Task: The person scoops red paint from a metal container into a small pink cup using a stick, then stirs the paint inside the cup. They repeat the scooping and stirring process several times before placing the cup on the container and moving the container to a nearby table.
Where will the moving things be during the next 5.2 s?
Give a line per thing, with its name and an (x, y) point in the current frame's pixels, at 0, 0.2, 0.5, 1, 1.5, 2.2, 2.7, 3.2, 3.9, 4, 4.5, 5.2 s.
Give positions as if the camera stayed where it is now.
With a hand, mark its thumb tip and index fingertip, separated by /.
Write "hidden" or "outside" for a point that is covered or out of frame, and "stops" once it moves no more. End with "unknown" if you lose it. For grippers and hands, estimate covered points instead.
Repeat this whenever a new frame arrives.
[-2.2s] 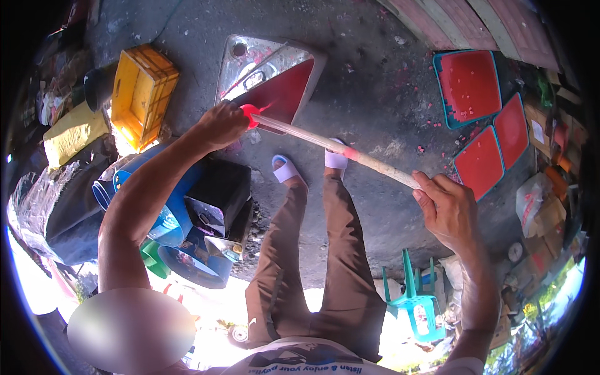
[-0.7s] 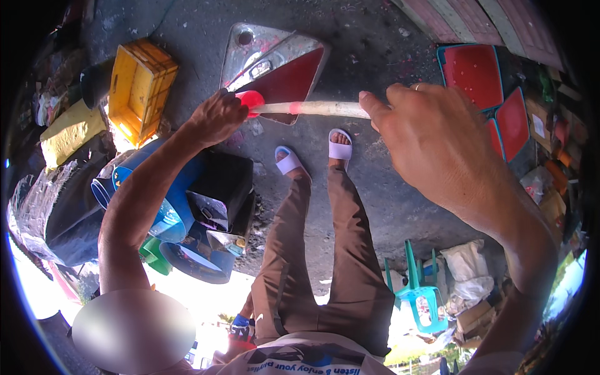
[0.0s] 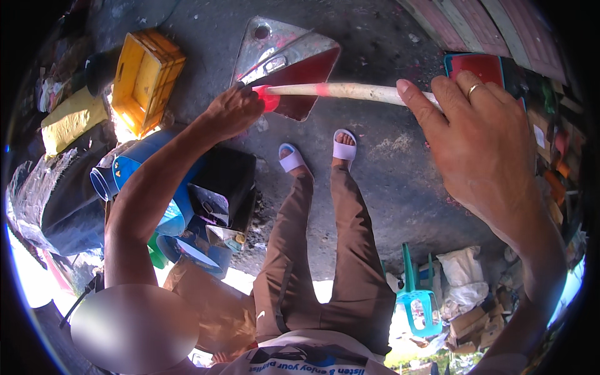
small pink plastic cup: (266, 98) (268, 98) (267, 99) (270, 101) (269, 102) (266, 99) (265, 99) (275, 96) (260, 115) (262, 112) (259, 112) (260, 105)
thick pale stick with pink band: (352, 91) (365, 104) (364, 104) (343, 102) (362, 97) (360, 97) (347, 96) (339, 104) (354, 99) (336, 98) (298, 84) (300, 74)
left hand: (254, 109)/(258, 104) (256, 112)/(258, 106) (255, 114)/(258, 106) (258, 115)/(261, 108) (259, 113)/(263, 108) (257, 114)/(258, 108) (257, 109)/(258, 105) (264, 109)/(262, 108) (270, 108)/(263, 104) (269, 108)/(263, 103) (270, 98)/(264, 93) (278, 93)/(273, 85)
right hand: (441, 125)/(411, 87) (456, 144)/(437, 107) (451, 144)/(439, 111) (405, 130)/(407, 108) (443, 124)/(429, 95) (439, 116)/(423, 89) (426, 115)/(416, 90) (421, 122)/(411, 95) (407, 148)/(402, 122) (375, 144)/(369, 122) (313, 93)/(316, 94) (309, 88)/(310, 90)

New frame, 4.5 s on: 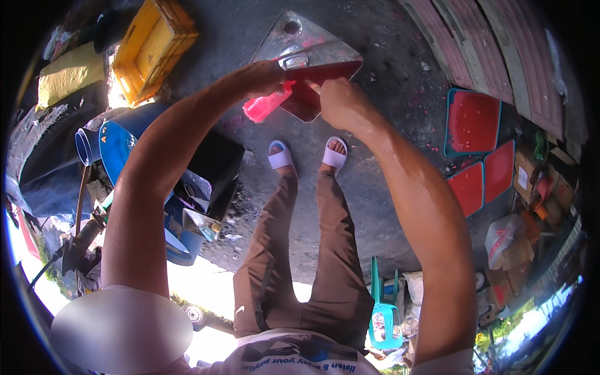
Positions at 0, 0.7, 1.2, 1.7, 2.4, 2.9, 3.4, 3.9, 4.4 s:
small pink plastic cup: (267, 104) (269, 98) (272, 98) (272, 96) (268, 96) (267, 98) (264, 90) (245, 94) (247, 106)
thick pale stick with pink band: (314, 86) (319, 77) hidden hidden (319, 84) (336, 76) (326, 87) (315, 100) (349, 117)
left hand: (281, 93)/(276, 87) (289, 90)/(286, 82) (294, 89)/(290, 82) (294, 89)/(293, 81) (286, 95)/(289, 79) (284, 98)/(285, 81) (260, 104)/(254, 97) (246, 114)/(240, 108) (248, 127)/(240, 120)
right hand: (327, 99)/(328, 100) (324, 92)/(323, 94) (325, 89)/(327, 92) (321, 95)/(324, 95) (323, 97)/(324, 94) (323, 100)/(325, 99) (320, 111)/(322, 112) (321, 115)/(327, 114) (398, 193)/(393, 161)

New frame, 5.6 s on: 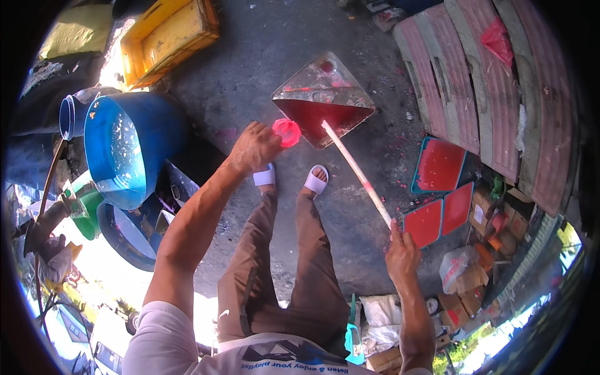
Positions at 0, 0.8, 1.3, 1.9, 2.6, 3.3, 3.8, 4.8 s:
small pink plastic cup: (286, 132) (292, 131) (280, 137) (281, 132) (274, 136) (257, 152) (252, 150) (246, 166)
thick pale stick with pink band: (361, 176) (366, 177) (368, 183) (362, 184) (389, 161) (382, 116) (378, 101) (338, 57)
thin paint-stained stick: (318, 89) (318, 89) (318, 89) (318, 89) (318, 89) (318, 89) (318, 89) (336, 89)
left hand: (280, 149)/(275, 144) (288, 146)/(283, 143) (279, 151)/(270, 149) (277, 148)/(271, 145) (270, 152)/(262, 151) (259, 168)/(247, 169) (253, 166)/(242, 166) (245, 184)/(238, 182)
right hand: (395, 241)/(394, 220) (397, 243)/(397, 227) (397, 245)/(398, 231) (389, 254)/(396, 239) (405, 230)/(413, 217) (419, 184)/(426, 168) (436, 152)/(437, 134) (365, 91)/(365, 86)

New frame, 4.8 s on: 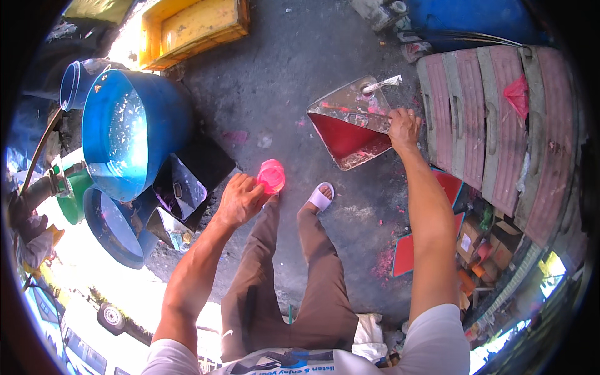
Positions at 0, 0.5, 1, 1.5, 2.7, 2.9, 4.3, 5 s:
small pink plastic cup: (271, 176) (308, 162) (350, 164) (432, 119) (409, 100) stops
thin paint-stained stick: (356, 111) (356, 186) (431, 102) stops
left hand: (268, 195)/(261, 193) (295, 180)/(295, 176) (340, 181)/(338, 177) (430, 128)/(425, 126) (408, 119)/(411, 124) (353, 144)/(353, 147) (332, 140)/(330, 142) (340, 162)/(334, 155)
right hand: (392, 120)/(392, 114) (405, 218)/(409, 211) (391, 238)/(403, 227) (375, 220)/(380, 213) (374, 220)/(375, 213) (360, 225)/(361, 219) (350, 131)/(354, 115) (338, 132)/(345, 128)

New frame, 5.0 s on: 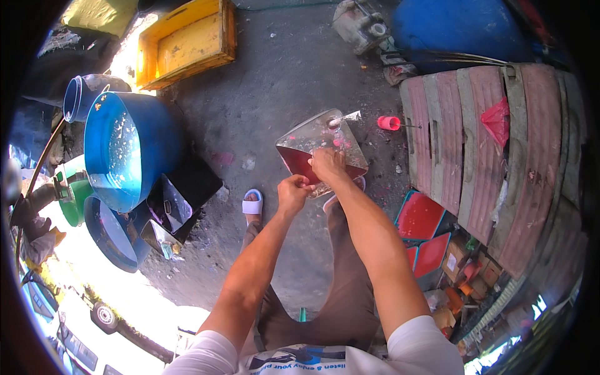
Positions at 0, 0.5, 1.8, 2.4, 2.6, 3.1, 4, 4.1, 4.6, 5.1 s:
square metal can with cut-open top: (322, 151) (323, 153) (352, 360) outside outside outside (438, 373) (443, 370) (464, 358) (481, 345)
left hand: (310, 190)/(305, 182) (296, 184)/(293, 178) (227, 295)/(221, 291) outside outside outside outside outside/(438, 372) (459, 369)/(461, 363) (479, 352)/(481, 346)
right hand: (309, 161)/(318, 157) (307, 162)/(316, 159) (339, 353)/(335, 352) outside outside outside (434, 371)/(432, 369) (437, 370)/(436, 368) (460, 360)/(457, 359) (480, 344)/(477, 344)

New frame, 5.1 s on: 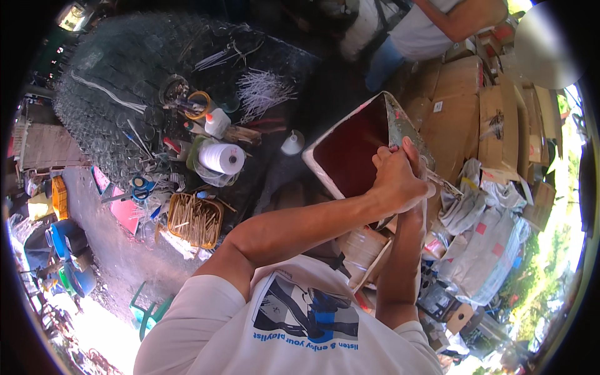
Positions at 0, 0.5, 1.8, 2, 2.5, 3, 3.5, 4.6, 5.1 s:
square metal can with cut-open top: (367, 155) (380, 65) outside outside outside outside outside outside outside
left hand: (423, 184)/(405, 156) (430, 71)/(404, 60) outside outside outside outside outside outside outside
right hand: (386, 157)/(381, 168) (396, 60)/(395, 75) outside outside outside outside outside outside outside

